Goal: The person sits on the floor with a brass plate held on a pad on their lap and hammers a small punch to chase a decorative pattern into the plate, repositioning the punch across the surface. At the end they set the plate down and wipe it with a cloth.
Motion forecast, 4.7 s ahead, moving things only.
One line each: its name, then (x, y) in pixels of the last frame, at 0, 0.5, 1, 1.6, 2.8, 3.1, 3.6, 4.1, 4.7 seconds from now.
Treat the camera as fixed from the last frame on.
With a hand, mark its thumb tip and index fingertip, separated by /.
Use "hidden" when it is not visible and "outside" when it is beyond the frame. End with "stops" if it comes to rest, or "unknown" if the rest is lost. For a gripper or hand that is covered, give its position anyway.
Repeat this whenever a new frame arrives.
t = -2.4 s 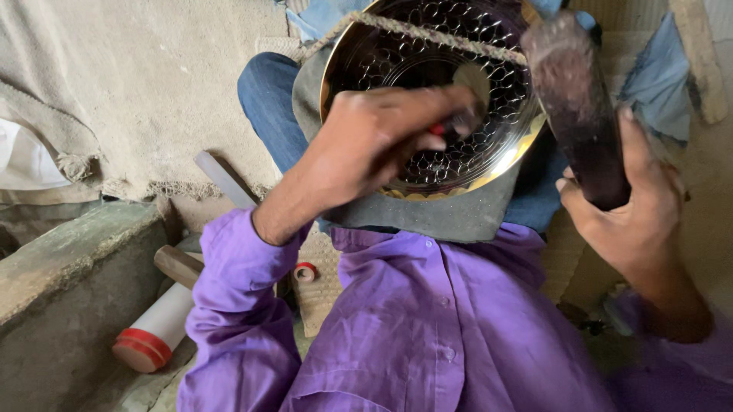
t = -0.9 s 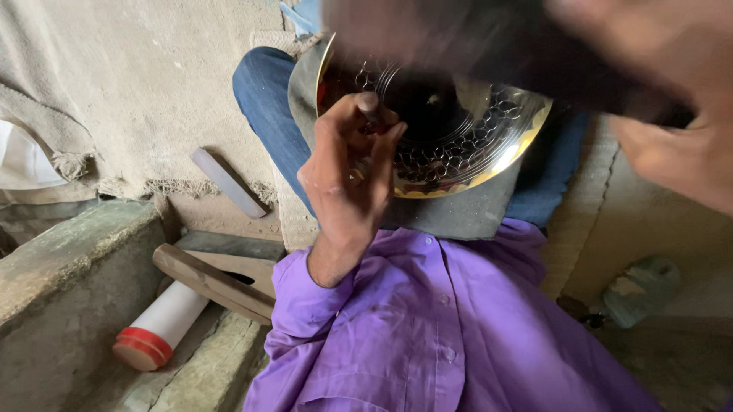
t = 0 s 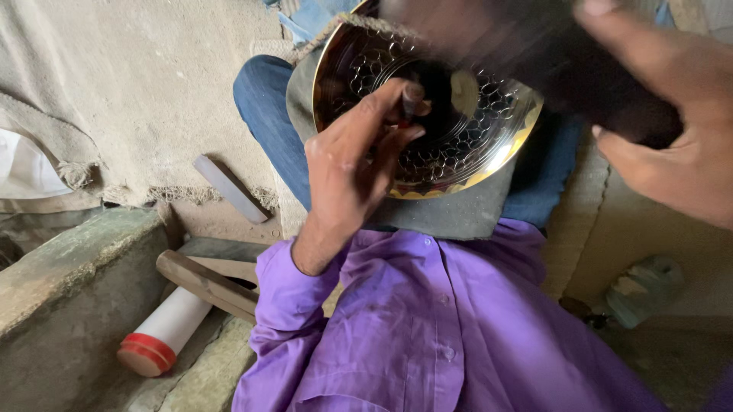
small metal punch with red tape: (410, 103) (414, 107) (424, 117) (455, 146) (392, 106) (352, 127) (355, 116) (399, 114) (441, 135)
dark wooden mallet block: (544, 63) (574, 99) (532, 117) (529, 161) (567, 80) (468, 87) (481, 77) (508, 100) (548, 143)
left hand: (415, 123)/(406, 83) (413, 134)/(410, 86) (419, 133)/(427, 88) (412, 163)/(482, 120) (392, 129)/(390, 87) (374, 135)/(340, 100) (380, 133)/(350, 98) (399, 136)/(394, 96) (400, 157)/(457, 110)
right hand: (587, 123)/(539, 31) (584, 156)/(635, 90) (569, 179)/(591, 116) (532, 213)/(568, 162) (565, 142)/(584, 50) (586, 121)/(510, 62) (581, 112)/(554, 74) (597, 170)/(597, 107) (529, 205)/(542, 182)

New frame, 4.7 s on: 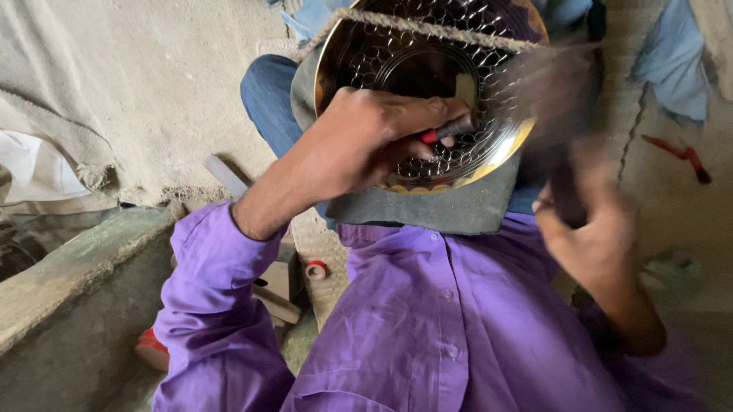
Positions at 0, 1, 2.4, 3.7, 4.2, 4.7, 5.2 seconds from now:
small metal punch with red tape: (447, 129) (443, 128) hidden (446, 138) (436, 118) (408, 100) (443, 133)
dark wooden mallet block: (558, 135) (579, 142) (468, 81) (532, 157) (614, 114) (521, 105) (664, 154)
left hand: (406, 153)/(463, 104) (413, 148)/(462, 102) (378, 133)/(345, 101) (419, 156)/(470, 118) (416, 140)/(444, 88) (402, 134)/(403, 80) (412, 152)/(463, 113)
right hand: (539, 199)/(552, 176) (548, 201)/(622, 151) (594, 106)/(498, 47) (543, 216)/(576, 157) (569, 185)/(618, 147) (572, 164)/(548, 76) (577, 192)/(689, 138)

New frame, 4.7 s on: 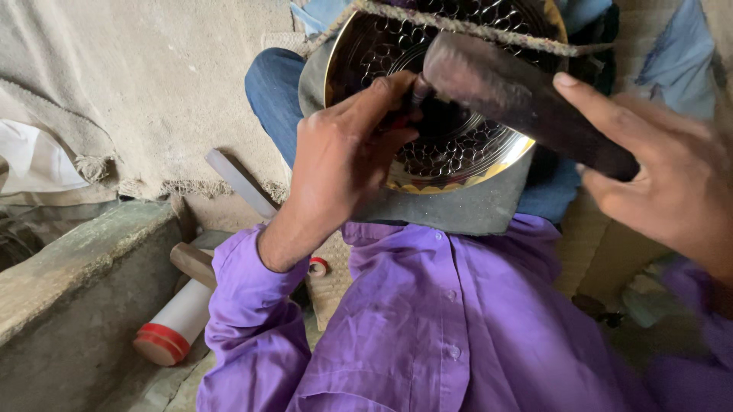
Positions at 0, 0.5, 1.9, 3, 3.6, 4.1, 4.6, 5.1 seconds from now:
small metal punch with red tape: (416, 97) (450, 132) (455, 146) (344, 119) (276, 166) (303, 152) (283, 132) (297, 94)
dark wooden mallet block: (529, 105) (672, 158) (521, 183) (471, 66) (498, 75) (634, 97) hidden hidden
left hand: (408, 132)/(411, 77) (418, 150)/(471, 112) (420, 165)/(481, 132) (363, 133)/(339, 104) (327, 150)/(289, 147) (311, 153)/(298, 141) (292, 138)/(276, 120) (307, 115)/(291, 86)
right hand: (578, 166)/(557, 76) (581, 195)/(698, 142) (528, 231)/(558, 184) (586, 114)/(516, 32) (612, 115)/(559, 27) (589, 128)/(661, 70) (553, 151)/(590, 100) (560, 156)/(581, 104)

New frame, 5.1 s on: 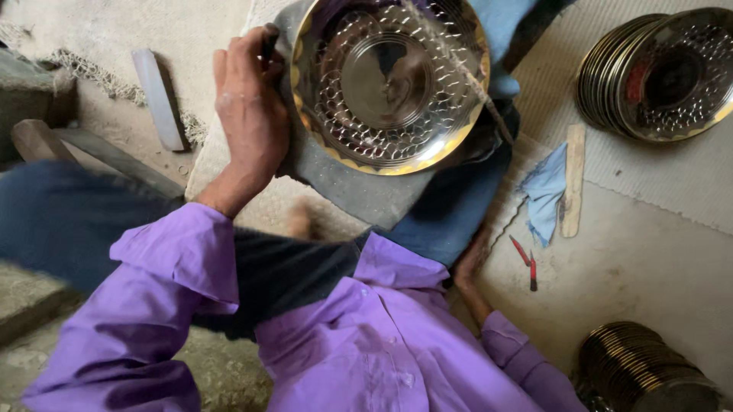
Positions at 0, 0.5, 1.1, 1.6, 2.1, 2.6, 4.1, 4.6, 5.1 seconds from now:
round metal plate with gold rim: (389, 76) (389, 76) (389, 76) (396, 85) stops
small metal punch with red tape: (269, 44) (275, 56) (280, 72) (350, 9) (308, 116) (312, 61) (392, 131) (417, 123) (419, 126)
dark wooden mallet block: hidden hidden hidden hidden hidden hidden hidden (569, 215) (638, 164)
left hand: (269, 69)/(268, 31) (278, 78)/(277, 44) (271, 93)/(285, 59) (341, 30)/(331, 11) (307, 126)/(299, 119) (306, 72)/(295, 64) (395, 150)/(399, 118) (424, 150)/(423, 98) (424, 151)/(420, 102)
right hand: (452, 228)/(479, 195) (454, 238)/(474, 207) (491, 199)/(520, 181) (469, 117)/(500, 92) (465, 122)/(489, 102) (463, 123)/(487, 98) (470, 219)/(495, 206) (550, 234)/(571, 211) (556, 212)/(594, 195)

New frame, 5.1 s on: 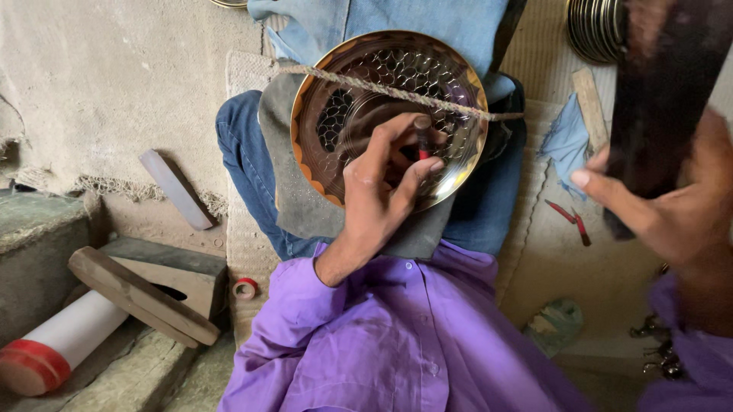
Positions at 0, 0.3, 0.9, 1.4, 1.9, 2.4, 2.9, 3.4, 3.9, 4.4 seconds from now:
small metal punch with red tape: (423, 138) (425, 140) (444, 143) (467, 157) (468, 157) (459, 157) (406, 154) (411, 149) (445, 156) (469, 181)
dark wooden mallet block: (664, 103) (681, 98) (546, 104) (565, 151) (601, 149) (601, 125) (499, 123) (504, 102) (547, 132) (642, 167)
left hand: (435, 160)/(416, 117) (436, 161)/(419, 120) (450, 167)/(442, 116) (460, 179)/(481, 125) (455, 183)/(480, 129) (442, 181)/(467, 128) (417, 168)/(389, 130) (422, 170)/(403, 128) (440, 178)/(446, 126) (450, 199)/(488, 157)
right hand: (589, 176)/(624, 147) (588, 160)/(604, 160) (594, 167)/(582, 82) (608, 215)/(603, 138) (603, 207)/(637, 163) (578, 196)/(600, 130) (586, 155)/(519, 90) (599, 131)/(531, 67) (589, 196)/(587, 109) (580, 237)/(631, 182)

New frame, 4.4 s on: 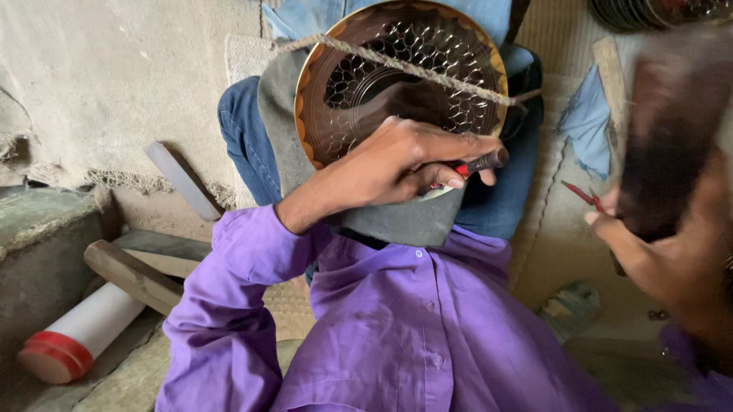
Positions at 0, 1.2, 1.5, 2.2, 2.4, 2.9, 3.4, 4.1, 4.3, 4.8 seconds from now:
small metal punch with red tape: (481, 164) (467, 154) (439, 135) (428, 138) (450, 150) (478, 180) (473, 169) (422, 133) (403, 134) (432, 140)
dark wooden mallet block: (670, 143) (554, 158) (578, 90) (581, 59) (539, 128) (622, 175) (651, 196) (566, 78) (518, 70) (534, 123)
left hand: (462, 184)/(502, 138) (447, 174)/(479, 125) (434, 160)/(440, 109) (435, 156)/(429, 115) (442, 173)/(465, 130) (458, 196)/(499, 162) (447, 186)/(494, 144) (420, 154)/(418, 105) (410, 154)/(399, 114) (430, 163)/(434, 109)
right hand: (600, 220)/(657, 160) (582, 206)/(591, 144) (578, 170)/(608, 69) (597, 133)/(590, 16) (600, 180)/(584, 93) (553, 217)/(594, 186) (570, 215)/(606, 196) (565, 157)/(585, 41) (571, 135)/(539, 28) (601, 182)/(568, 102)

